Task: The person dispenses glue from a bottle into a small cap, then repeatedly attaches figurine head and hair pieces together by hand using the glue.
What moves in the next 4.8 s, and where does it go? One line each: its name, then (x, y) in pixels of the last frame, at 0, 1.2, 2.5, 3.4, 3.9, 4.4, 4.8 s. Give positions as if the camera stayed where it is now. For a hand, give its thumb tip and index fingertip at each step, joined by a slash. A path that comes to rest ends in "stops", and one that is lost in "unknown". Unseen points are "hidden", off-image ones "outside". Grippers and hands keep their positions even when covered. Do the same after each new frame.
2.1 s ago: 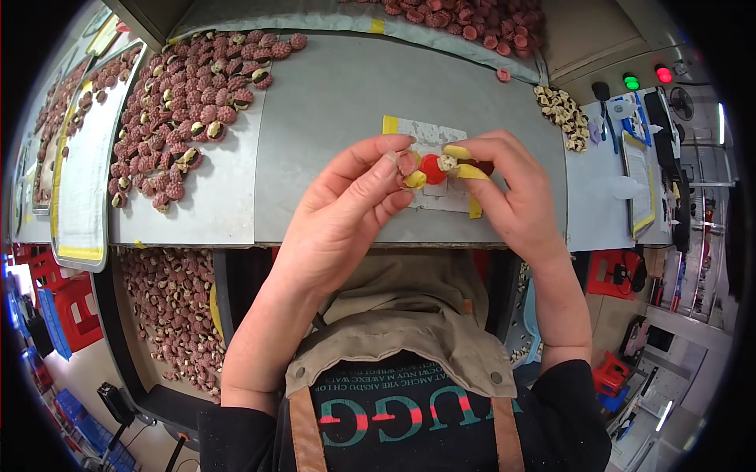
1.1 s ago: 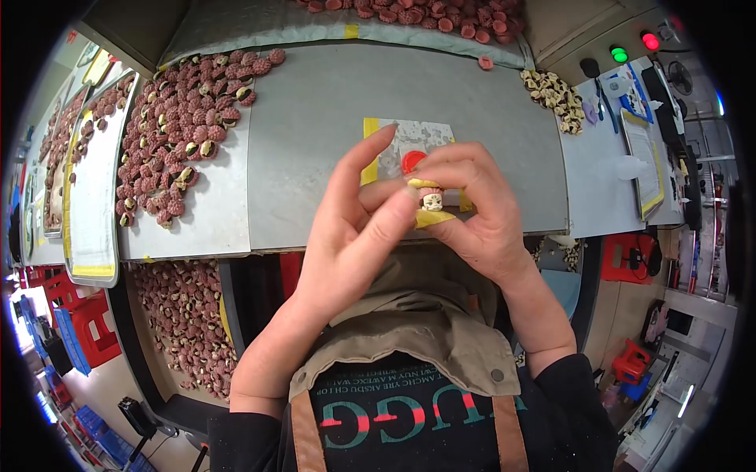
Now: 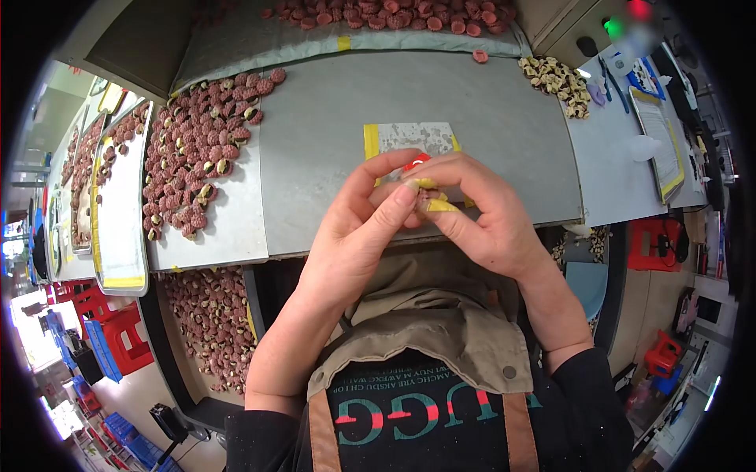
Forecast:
cream figurine head: hidden hidden (505, 128) (496, 131) (424, 165) (435, 151) (405, 158)
left hand: (409, 188)/(411, 155) (357, 33)/(347, 28) (356, 166)/(381, 142) (351, 171)/(369, 139) (352, 166)/(372, 138) (358, 166)/(381, 142) (373, 166)/(396, 147)
right hand: (432, 215)/(417, 182) (543, 85)/(535, 69) (520, 140)/(513, 117) (508, 141)/(502, 121) (449, 174)/(432, 154) (446, 158)/(434, 137) (425, 167)/(413, 142)

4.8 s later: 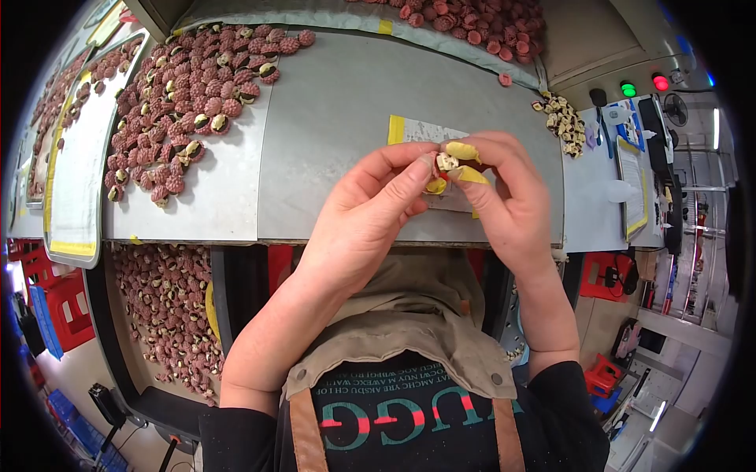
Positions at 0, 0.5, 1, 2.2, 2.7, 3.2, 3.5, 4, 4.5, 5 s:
pink figurine hair piece: (435, 163) (460, 185) (460, 192) hidden hidden hidden hidden hidden hidden hidden
cream figurine head: (446, 162) (464, 193) (459, 199) hidden hidden hidden hidden hidden hidden hidden
pink figurine hair piece: hidden hidden hidden hidden hidden hidden (382, 85) (415, 145) (410, 148) (407, 148)
left hand: (420, 162)/(435, 148) (445, 181)/(438, 146) (473, 201)/(436, 144) (105, 140)/(114, 137) (283, 6)/outside (346, 0)/outside (379, 90)/(381, 58) (395, 145)/(410, 123) (389, 148)/(406, 123) (386, 150)/(407, 123)
right hand: (464, 175)/(459, 148) (448, 204)/(464, 167) (446, 207)/(457, 180) (502, 182)/(492, 156) (556, 148)/(554, 134) (525, 84)/(527, 75) (549, 109)/(547, 98) (515, 159)/(519, 145) (525, 166)/(528, 146) (517, 168)/(511, 146)

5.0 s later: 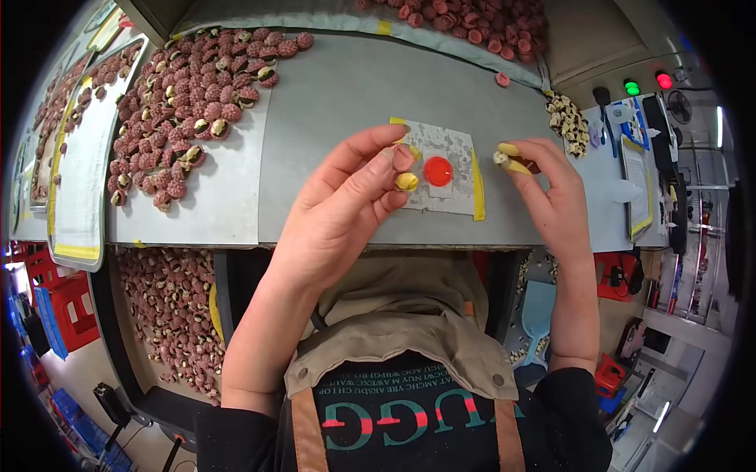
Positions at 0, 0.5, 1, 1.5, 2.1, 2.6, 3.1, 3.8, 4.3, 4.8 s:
pink figurine hair piece: (400, 157) (407, 159) (408, 161) (416, 170) (445, 192) (455, 211) (459, 202) (461, 211) (459, 213) (461, 233)
cream figurine head: (500, 157) (441, 170) (454, 166) (426, 174) (448, 201) (455, 219) (448, 200) (463, 219) (463, 220) (466, 241)
left hand: (377, 160)/(400, 131) (386, 160)/(405, 135) (387, 159)/(406, 137) (402, 163)/(421, 147) (427, 188)/(419, 144) (462, 230)/(439, 154) (448, 191)/(441, 153) (469, 234)/(459, 198) (468, 235)/(459, 200) (461, 246)/(455, 220)
right hand: (517, 173)/(510, 151) (461, 185)/(450, 162) (474, 181)/(463, 156) (447, 185)/(442, 158) (436, 220)/(444, 177) (438, 228)/(452, 200) (452, 225)/(464, 183) (474, 232)/(485, 201) (478, 230)/(481, 211) (486, 211)/(492, 187)

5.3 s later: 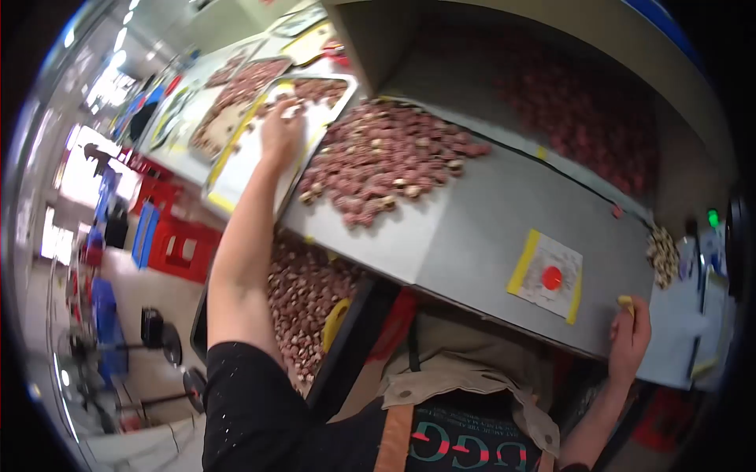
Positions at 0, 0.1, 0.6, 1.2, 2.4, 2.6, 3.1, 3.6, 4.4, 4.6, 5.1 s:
pink figurine hair piece: hidden hidden hidden hidden (537, 260) (536, 260) (544, 266) (548, 266) (562, 305) (552, 291) (407, 188)
cream figurine head: hidden hidden hidden (629, 252) (553, 275) (553, 277) (559, 269) (554, 270) (558, 311) (551, 299) hidden
left hand: (300, 110)/(297, 99) (313, 98)/(309, 87) (568, 158)/(565, 143) (537, 219)/(538, 205) (527, 260)/(540, 242) (527, 260)/(540, 244) (534, 260)/(549, 253) (541, 270)/(550, 256) (560, 319)/(558, 264) (547, 299)/(548, 257) (294, 116)/(284, 104)
right hand: (625, 309)/(621, 300) (632, 305)/(629, 295) (661, 260)/(665, 250) (636, 261)/(641, 253) (565, 290)/(563, 271) (564, 292)/(562, 273) (564, 283)/(567, 261) (551, 288)/(560, 266) (546, 313)/(558, 297) (557, 310)/(564, 290) (643, 300)/(643, 291)

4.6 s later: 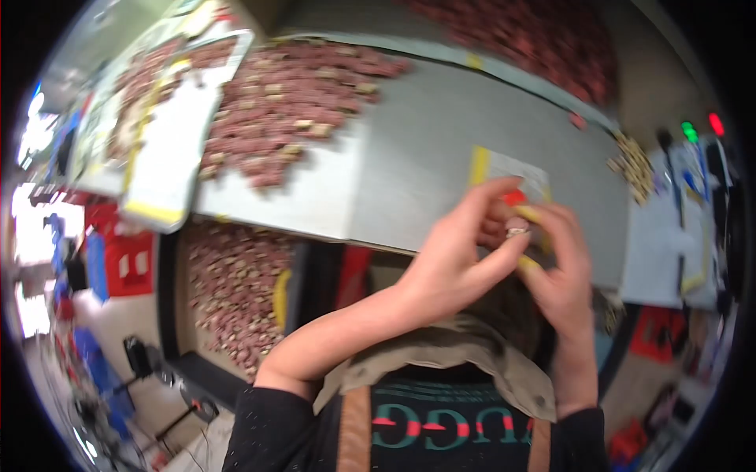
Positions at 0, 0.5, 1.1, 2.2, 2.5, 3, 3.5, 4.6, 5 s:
pink figurine hair piece: (517, 224) (299, 130) (179, 103) stops
cream figurine head: hidden hidden (611, 167) (578, 183) (574, 182) (570, 194) (565, 189) (579, 218) (575, 230)
left hand: (512, 233)/(504, 180) (187, 91)/(176, 83) (479, 43)/(478, 33) (472, 177)/(488, 157) (468, 175)/(488, 156) (475, 178)/(489, 154) (477, 178)/(495, 158) (477, 185)/(492, 159) (474, 184)/(489, 160)
right hand: (526, 244)/(531, 218) (624, 221)/(622, 210) (620, 181)/(622, 169) (586, 196)/(590, 167) (588, 195)/(583, 175) (584, 195)/(580, 179) (580, 201)/(574, 180) (587, 232)/(592, 216) (583, 248)/(586, 231)

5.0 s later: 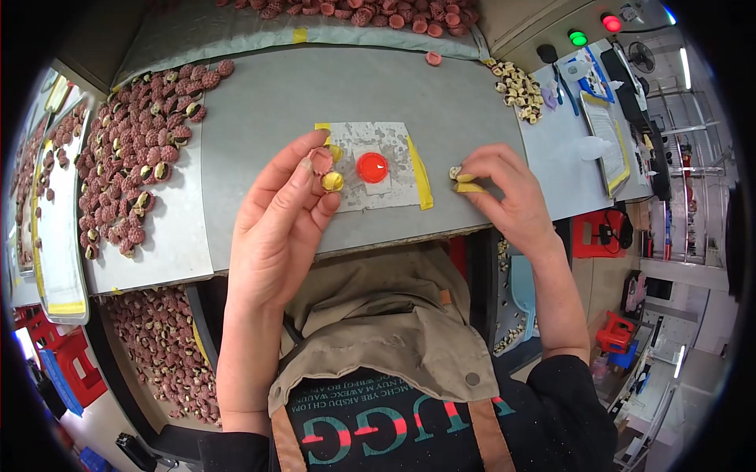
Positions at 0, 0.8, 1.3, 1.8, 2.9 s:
pink figurine hair piece: (320, 160) (314, 156) (317, 161) (336, 164) (381, 195)
cream figurine head: (455, 173) (438, 163) (374, 169) (372, 162) (385, 203)
left hand: (298, 172)/(317, 136) (290, 167)/(309, 131) (295, 170)/(312, 138) (315, 170)/(334, 143) (394, 219)/(342, 141)
right hand: (471, 189)/(468, 170) (461, 176)/(449, 154) (402, 177)/(378, 156) (394, 172)/(374, 144) (378, 218)/(377, 186)

